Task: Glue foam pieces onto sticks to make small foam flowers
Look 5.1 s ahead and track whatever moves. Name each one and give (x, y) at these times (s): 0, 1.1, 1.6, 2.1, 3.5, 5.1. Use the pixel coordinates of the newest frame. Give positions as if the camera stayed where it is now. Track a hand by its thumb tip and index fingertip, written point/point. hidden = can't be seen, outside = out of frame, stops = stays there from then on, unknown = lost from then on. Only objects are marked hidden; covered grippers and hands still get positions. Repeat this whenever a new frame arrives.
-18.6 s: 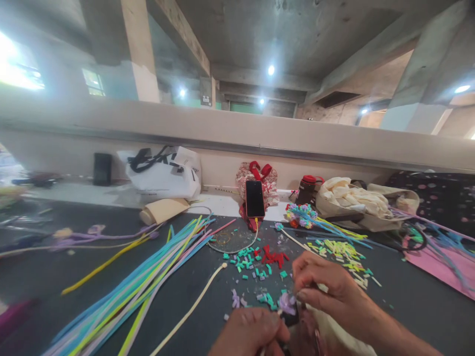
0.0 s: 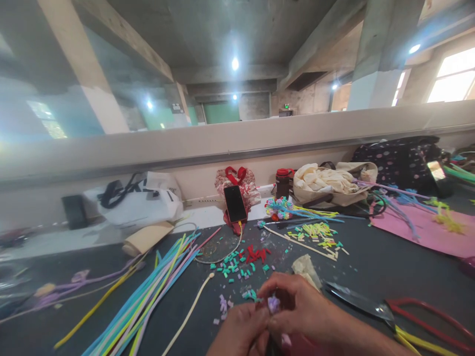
purple foam flower on a cream stick: (273, 307) (262, 276) (251, 268) (239, 260) (231, 267) (224, 265)
right hand: (276, 330)/(260, 305) (261, 298)/(263, 298) (247, 288)/(252, 290) (237, 276)/(241, 281) (234, 289)/(229, 296) (224, 279)/(225, 272)

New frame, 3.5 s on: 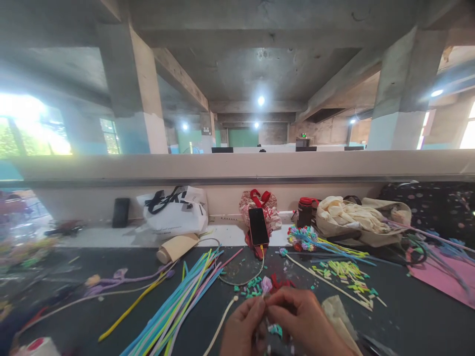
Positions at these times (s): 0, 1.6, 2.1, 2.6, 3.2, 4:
purple foam flower on a cream stick: (266, 289) (262, 286) (263, 288) (261, 287) (275, 297) (256, 283)
right hand: (270, 313)/(264, 320) (263, 299)/(261, 294) (267, 300)/(265, 295) (265, 300)/(262, 296) (275, 302)/(270, 286) (274, 294)/(273, 311)

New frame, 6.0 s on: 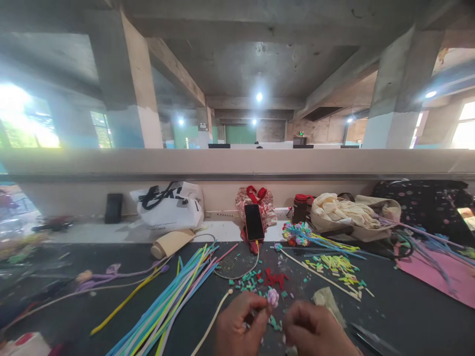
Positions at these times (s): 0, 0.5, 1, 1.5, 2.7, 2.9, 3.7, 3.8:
purple foam flower on a cream stick: (272, 299) (282, 308) (292, 306) (272, 282) (253, 286) (256, 287) (277, 305) (277, 302)
left hand: (267, 310)/(268, 319) (276, 322)/(277, 331) (285, 319)/(286, 333) (276, 312)/(276, 324) (257, 296)/(252, 303) (259, 296)/(256, 300) (275, 306)/(273, 319) (273, 307)/(273, 320)
right hand: (286, 338)/(288, 345) (281, 328)/(273, 299) (286, 311)/(287, 308) (289, 302)/(287, 307) unknown

